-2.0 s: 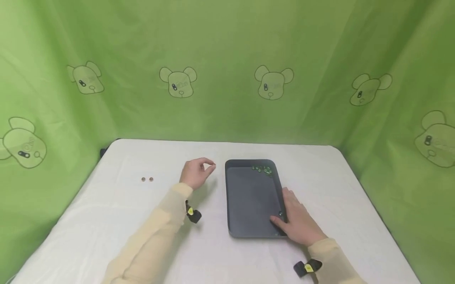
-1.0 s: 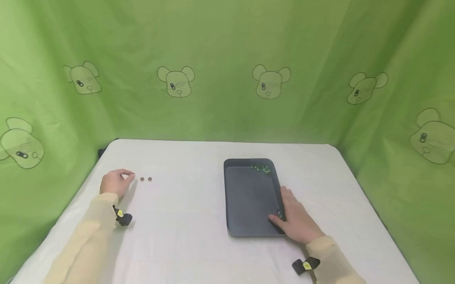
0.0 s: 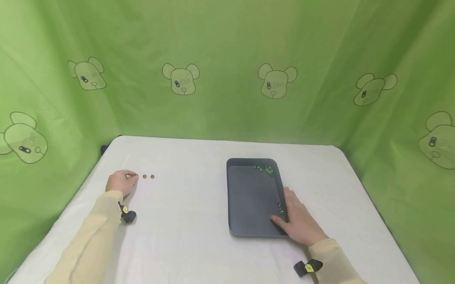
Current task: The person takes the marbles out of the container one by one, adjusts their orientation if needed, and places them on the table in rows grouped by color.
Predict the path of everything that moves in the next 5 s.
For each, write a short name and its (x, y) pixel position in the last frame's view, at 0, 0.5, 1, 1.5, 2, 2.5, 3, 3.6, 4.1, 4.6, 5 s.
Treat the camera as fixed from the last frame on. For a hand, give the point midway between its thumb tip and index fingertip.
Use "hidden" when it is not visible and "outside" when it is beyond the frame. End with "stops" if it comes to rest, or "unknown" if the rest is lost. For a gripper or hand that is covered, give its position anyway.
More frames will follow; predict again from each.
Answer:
left hand: (149, 175) (149, 175) (146, 169) (167, 162) (185, 162) (186, 165) (197, 171) (233, 167) (265, 169) (281, 174) (284, 174)

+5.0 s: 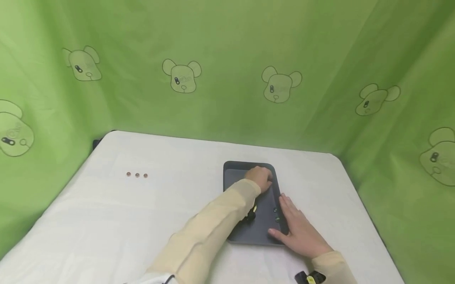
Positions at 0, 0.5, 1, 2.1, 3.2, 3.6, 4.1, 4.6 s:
reddish-brown glass marble: hidden hidden (266, 184) (204, 173) (157, 175) (153, 175) stops
left hand: (283, 179) (281, 187) (276, 184) (216, 172) (170, 175) (167, 176) (167, 176) (171, 164)

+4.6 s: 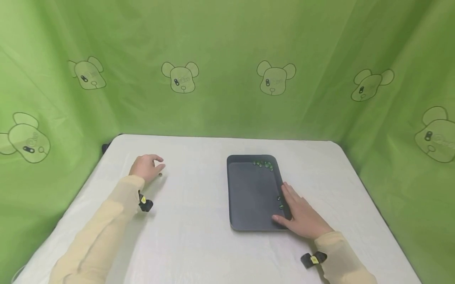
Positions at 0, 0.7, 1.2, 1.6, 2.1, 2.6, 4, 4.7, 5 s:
left hand: (176, 162) (228, 160) (261, 160) (271, 163) (274, 164) (276, 166) (274, 176) (269, 184) (269, 183)

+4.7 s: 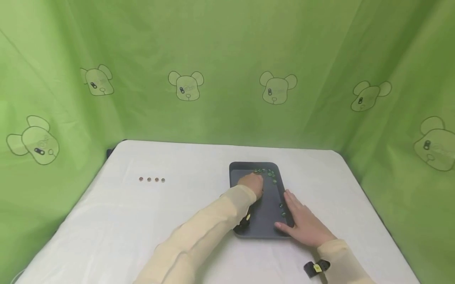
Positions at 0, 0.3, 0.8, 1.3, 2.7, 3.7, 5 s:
reddish-brown glass marble: hidden hidden hidden hidden (224, 157) (172, 181) (170, 180)
left hand: (271, 190) (271, 190) (271, 191) (271, 191) (235, 157) (184, 180) (190, 178)

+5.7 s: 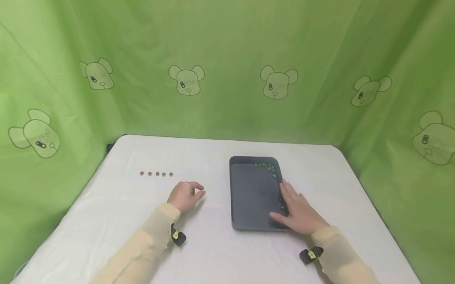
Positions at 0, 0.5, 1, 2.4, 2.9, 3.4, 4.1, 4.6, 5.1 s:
left hand: (216, 189) (218, 195) (223, 196) (283, 198) (288, 199) (290, 203) (294, 213) (294, 210) (290, 207)

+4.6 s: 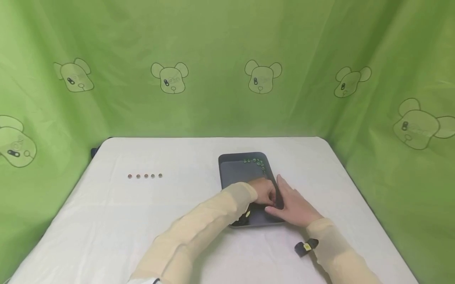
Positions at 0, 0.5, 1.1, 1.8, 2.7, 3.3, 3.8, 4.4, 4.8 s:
few green glass marbles: hidden hidden (240, 178) (142, 174) (117, 187) (118, 189) (118, 190) (116, 190) hidden
left hand: (284, 204) (280, 201) (254, 182) (162, 175) (137, 188) (137, 189) (137, 188) (137, 189) (141, 180)

